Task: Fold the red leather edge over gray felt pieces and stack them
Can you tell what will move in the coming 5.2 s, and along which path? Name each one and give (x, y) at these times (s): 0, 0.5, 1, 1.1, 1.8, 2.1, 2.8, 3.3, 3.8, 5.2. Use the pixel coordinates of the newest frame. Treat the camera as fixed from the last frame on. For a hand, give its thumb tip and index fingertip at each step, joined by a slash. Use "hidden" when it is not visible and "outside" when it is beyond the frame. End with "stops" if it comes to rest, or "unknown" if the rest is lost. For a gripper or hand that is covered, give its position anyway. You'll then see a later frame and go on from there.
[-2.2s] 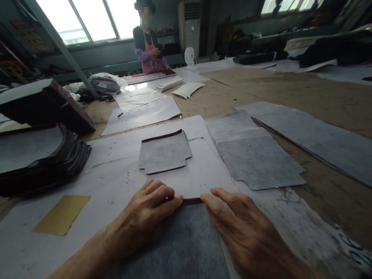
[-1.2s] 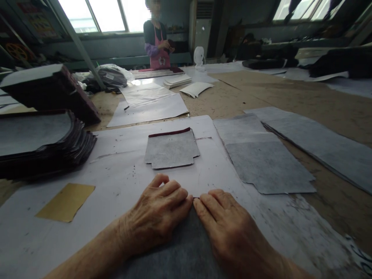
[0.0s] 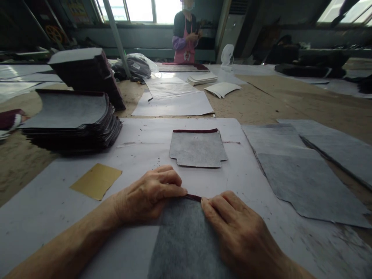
gray felt piece with red leather backing: (192, 244) (190, 244) (188, 241) (188, 241) (188, 240) (189, 240) (190, 244) (186, 212) (205, 208) (199, 150)
left hand: (176, 193)/(191, 199) (172, 198)/(186, 203) (167, 189)/(179, 197) (165, 191)/(179, 199) (158, 227)/(178, 220) (157, 227)/(176, 218) (158, 228)/(173, 220) (174, 204)/(183, 189) (176, 184)/(167, 190) (179, 122)/(175, 119)
right hand: (219, 212)/(201, 205) (206, 208)/(192, 202) (201, 205)/(184, 197) (200, 204)/(182, 194) (199, 205)/(175, 192) (198, 203)/(171, 191) (202, 194)/(182, 185) (206, 202)/(199, 203) (236, 193)/(239, 201) (247, 133)/(245, 131)

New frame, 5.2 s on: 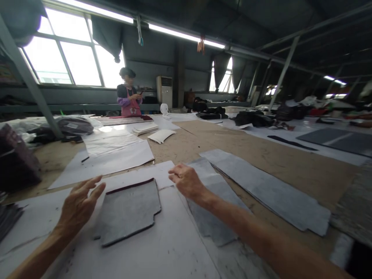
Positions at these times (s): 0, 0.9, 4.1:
gray felt piece with red leather backing: (218, 217) (214, 206) (215, 207)
left hand: (105, 186)/(106, 180) (193, 223)/(199, 215) unknown
right hand: (169, 179)/(169, 176) (214, 208)/(219, 213) (214, 172)/(214, 172)

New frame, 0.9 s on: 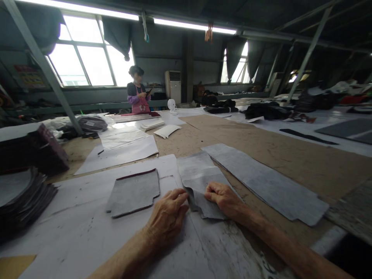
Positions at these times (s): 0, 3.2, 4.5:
right hand: (206, 194)/(210, 199) (211, 164)/(212, 164) (229, 153)/(225, 155)

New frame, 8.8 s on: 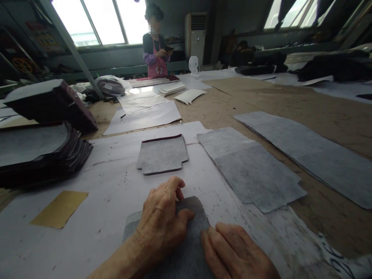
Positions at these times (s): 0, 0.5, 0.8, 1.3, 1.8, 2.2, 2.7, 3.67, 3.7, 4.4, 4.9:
gray felt piece with red leather backing: (174, 248) (174, 248) (173, 250) (174, 248) (175, 249) (176, 250) (178, 252) (174, 251) (174, 251) (162, 257) (166, 250)
left hand: (184, 209)/(184, 194) (186, 208)/(187, 189) (187, 206)/(186, 201) (185, 200)/(199, 200) (188, 206)/(202, 202) (191, 208)/(203, 204) (185, 203)/(198, 201) (171, 208)/(185, 206) (171, 208)/(185, 205) (149, 204)/(167, 203) (150, 215)/(164, 210)
right hand: (218, 246)/(202, 238) (222, 249)/(203, 241) (221, 248)/(201, 240) (223, 247)/(202, 241) (220, 250)/(202, 245) (229, 214)/(217, 221) (219, 215)/(201, 206) (224, 205)/(203, 204) (225, 203)/(206, 203) (195, 216)/(180, 208) (186, 217)/(173, 207)

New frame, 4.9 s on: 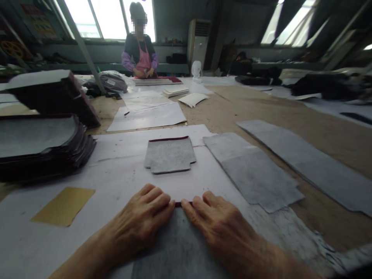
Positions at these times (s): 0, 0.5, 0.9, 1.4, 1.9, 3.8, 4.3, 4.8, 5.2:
gray felt piece with red leather backing: (177, 248) (167, 222) (163, 248) (161, 249) (158, 250) (160, 205) (164, 203) (168, 201) (166, 171)
right hand: (194, 216)/(181, 206) (177, 215)/(174, 213) (181, 212)/(167, 205) (165, 215)/(160, 219) (166, 212)/(150, 207) (170, 201)/(171, 199) unknown

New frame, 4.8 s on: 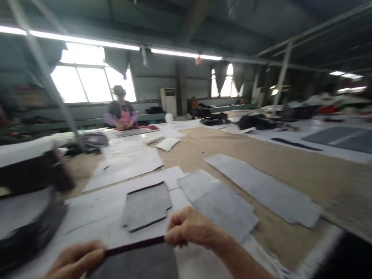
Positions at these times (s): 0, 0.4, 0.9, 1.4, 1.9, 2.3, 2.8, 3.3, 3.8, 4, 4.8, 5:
gray felt piece with red leather backing: (139, 263) (139, 227) (147, 207) (140, 213) (144, 208) stops
gray felt piece with red leather backing: (226, 209) (226, 209) (226, 209) (226, 209) (226, 209) (218, 209) (217, 203) (214, 205) (270, 178) (296, 165) outside outside
left hand: (120, 240)/(113, 262) (117, 201)/(111, 214) (129, 188)/(127, 191) (126, 193)/(128, 194) (158, 210)/(159, 210) (195, 240)/(205, 234) (209, 239)/(217, 224) (205, 230)/(207, 219) (205, 226)/(206, 218) (204, 224)/(204, 216) outside/(145, 261) outside/(141, 276)
right hand: (165, 244)/(168, 244) (157, 190)/(161, 192) (157, 181)/(160, 179) (160, 179)/(161, 175) (222, 225)/(220, 218) (217, 214)/(220, 218) (219, 212)/(223, 214) (219, 208)/(223, 211) unknown

